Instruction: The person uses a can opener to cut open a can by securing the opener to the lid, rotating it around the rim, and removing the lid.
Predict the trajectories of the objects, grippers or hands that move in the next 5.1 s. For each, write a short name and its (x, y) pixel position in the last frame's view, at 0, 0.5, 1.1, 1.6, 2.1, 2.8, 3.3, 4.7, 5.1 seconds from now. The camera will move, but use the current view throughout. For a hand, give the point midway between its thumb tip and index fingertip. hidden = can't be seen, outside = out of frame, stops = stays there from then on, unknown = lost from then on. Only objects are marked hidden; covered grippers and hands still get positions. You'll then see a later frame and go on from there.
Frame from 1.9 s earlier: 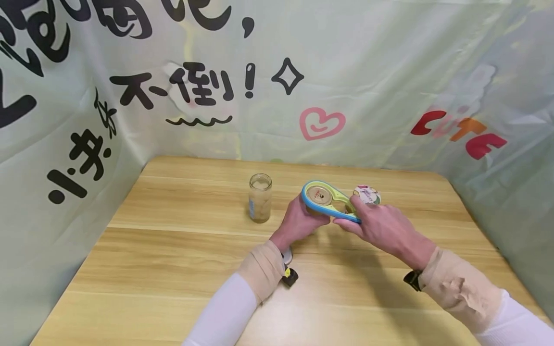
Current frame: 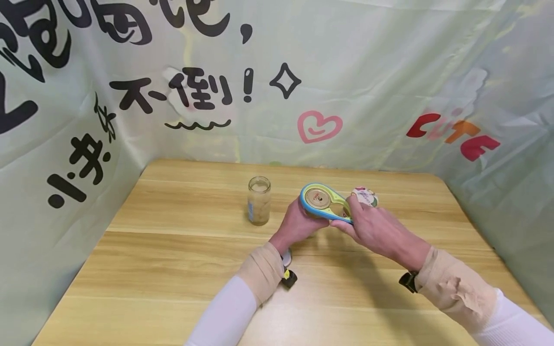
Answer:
blue and yellow jar opener: (339, 209) (339, 207) (340, 207) (340, 207) (340, 206) (342, 203) (352, 196) (352, 270) (343, 278)
gold jar lid with white underside: (318, 198) (317, 199) (317, 201) (317, 203) (317, 204) (318, 200) (329, 190) (339, 242) (330, 249)
right hand: (348, 220) (349, 221) (349, 220) (351, 222) (352, 219) (356, 212) (363, 206) (363, 277) (353, 283)

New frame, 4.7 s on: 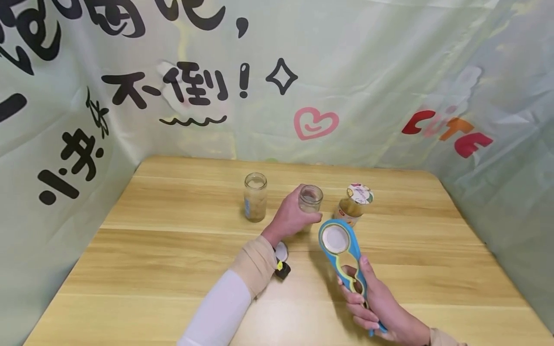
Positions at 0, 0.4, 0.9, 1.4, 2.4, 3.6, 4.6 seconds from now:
blue and yellow jar opener: (348, 266) (339, 274) (337, 276) (330, 285) (330, 285) (330, 286) (336, 290)
gold jar lid with white underside: (335, 238) (325, 246) (326, 247) (321, 256) (324, 263) stops
left hand: (325, 206) (323, 203) (322, 201) (321, 200) (321, 195) (322, 195) (318, 187)
right hand: (358, 273) (349, 279) (346, 277) (340, 285) (340, 285) (339, 289) (345, 293)

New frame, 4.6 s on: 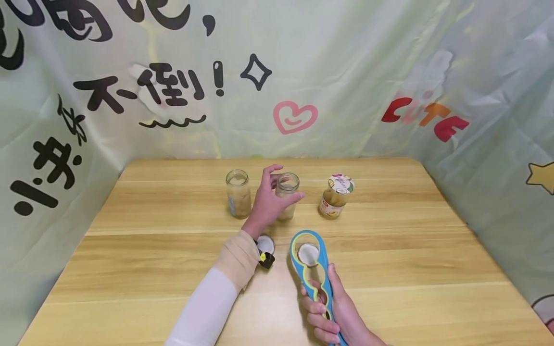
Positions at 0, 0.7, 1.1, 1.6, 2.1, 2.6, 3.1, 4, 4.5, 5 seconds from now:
blue and yellow jar opener: (317, 279) (352, 265) (379, 257) (392, 252) (392, 251) (397, 245) (384, 217) (363, 197) stops
left hand: (297, 180) (314, 175) (349, 191) (344, 188) (348, 191) (348, 196) (351, 195) stops
right hand: (325, 281) (361, 267) (388, 257) (400, 252) (401, 252) (408, 247) (389, 221) (372, 209) stops

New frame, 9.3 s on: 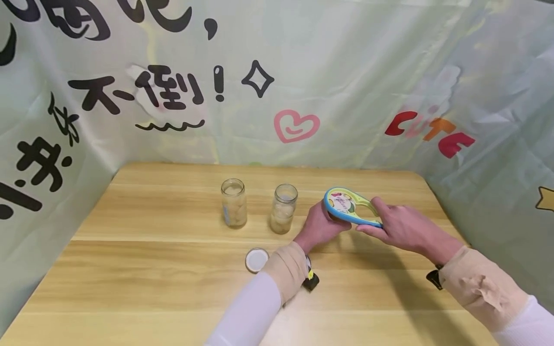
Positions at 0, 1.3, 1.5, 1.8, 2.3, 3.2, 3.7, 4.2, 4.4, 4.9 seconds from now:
right hand: (374, 224) (373, 217) (372, 217) (372, 217) (372, 215) (371, 210) (371, 209) (369, 206) (370, 207) (376, 207)

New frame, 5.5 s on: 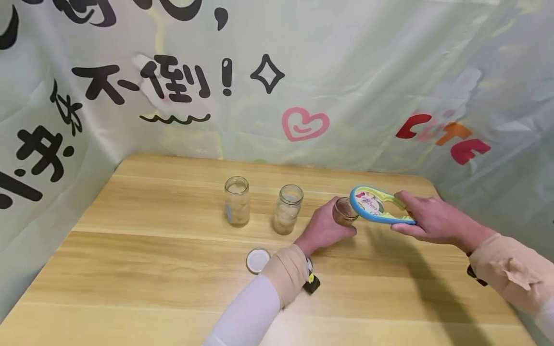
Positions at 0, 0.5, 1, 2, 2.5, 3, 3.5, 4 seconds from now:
blue and yellow jar opener: (392, 209) (402, 231) (403, 256) (391, 282) (384, 296) (376, 306) (371, 308) (371, 308)
colorful printed jar lid: (369, 202) (379, 220) (380, 242) (372, 256) (368, 263) (364, 271) stops
right hand: (400, 217) (409, 239) (409, 264) unknown

